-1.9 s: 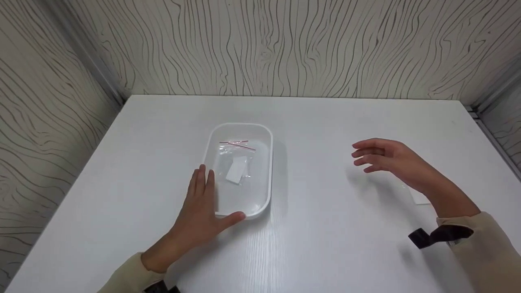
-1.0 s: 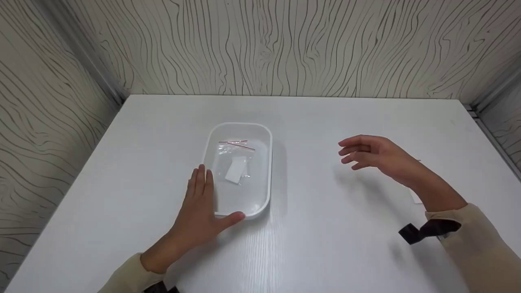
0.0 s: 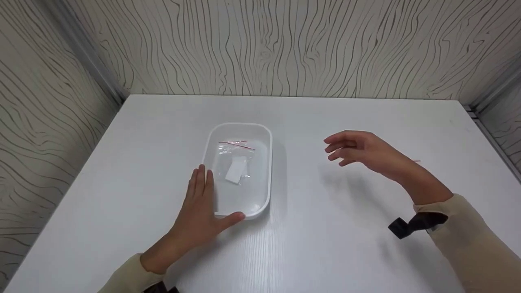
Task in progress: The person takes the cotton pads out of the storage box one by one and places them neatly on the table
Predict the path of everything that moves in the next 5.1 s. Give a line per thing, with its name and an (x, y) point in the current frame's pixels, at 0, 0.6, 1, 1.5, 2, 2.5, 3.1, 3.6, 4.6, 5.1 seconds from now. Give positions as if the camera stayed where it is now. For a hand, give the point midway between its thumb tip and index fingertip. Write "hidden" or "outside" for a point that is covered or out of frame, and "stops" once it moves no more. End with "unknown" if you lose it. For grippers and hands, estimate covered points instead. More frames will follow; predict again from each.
right hand: (336, 155) (323, 155) (317, 155) (309, 157) (296, 162) (281, 162) (263, 157) (254, 155) (237, 142) (241, 139)

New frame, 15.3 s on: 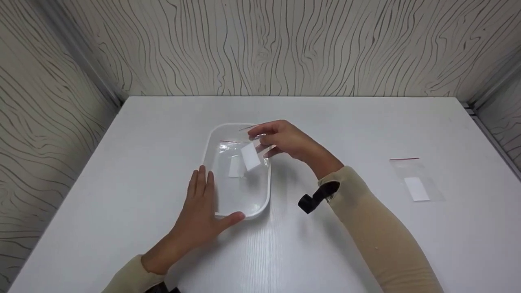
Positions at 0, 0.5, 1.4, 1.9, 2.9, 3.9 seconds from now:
clear zip bag with white cotton pad: (251, 151) (261, 150) (276, 149) (286, 149) (307, 152) (322, 157)
right hand: (262, 145) (270, 144) (285, 145) (295, 144) (316, 147) (330, 152)

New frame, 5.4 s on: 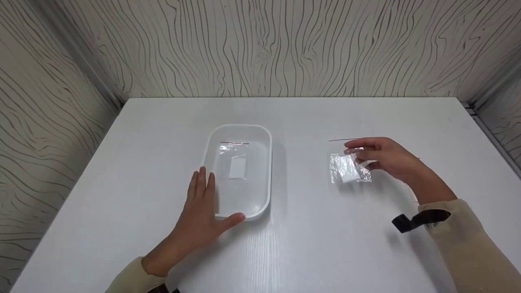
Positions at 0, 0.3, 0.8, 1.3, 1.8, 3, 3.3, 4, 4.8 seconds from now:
clear zip bag with white cotton pad: (348, 163) (354, 162) (362, 164) (368, 166) (374, 165) (379, 175) (377, 176) (377, 177) (379, 180)
right hand: (354, 158) (361, 158) (369, 159) (375, 160) (380, 160) (385, 167) (383, 169) (383, 175) (383, 179)

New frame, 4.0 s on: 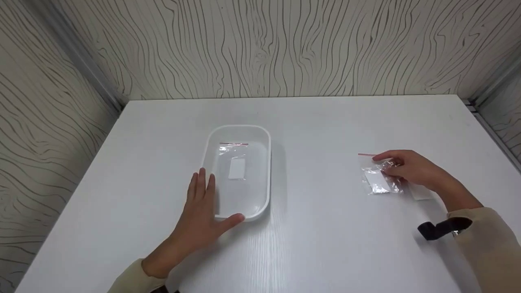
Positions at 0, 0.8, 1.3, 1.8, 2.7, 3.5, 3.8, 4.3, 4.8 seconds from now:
right hand: (383, 174) (383, 178) (385, 179) (384, 179) (385, 179) (388, 178) (385, 177) (378, 177) (371, 176)

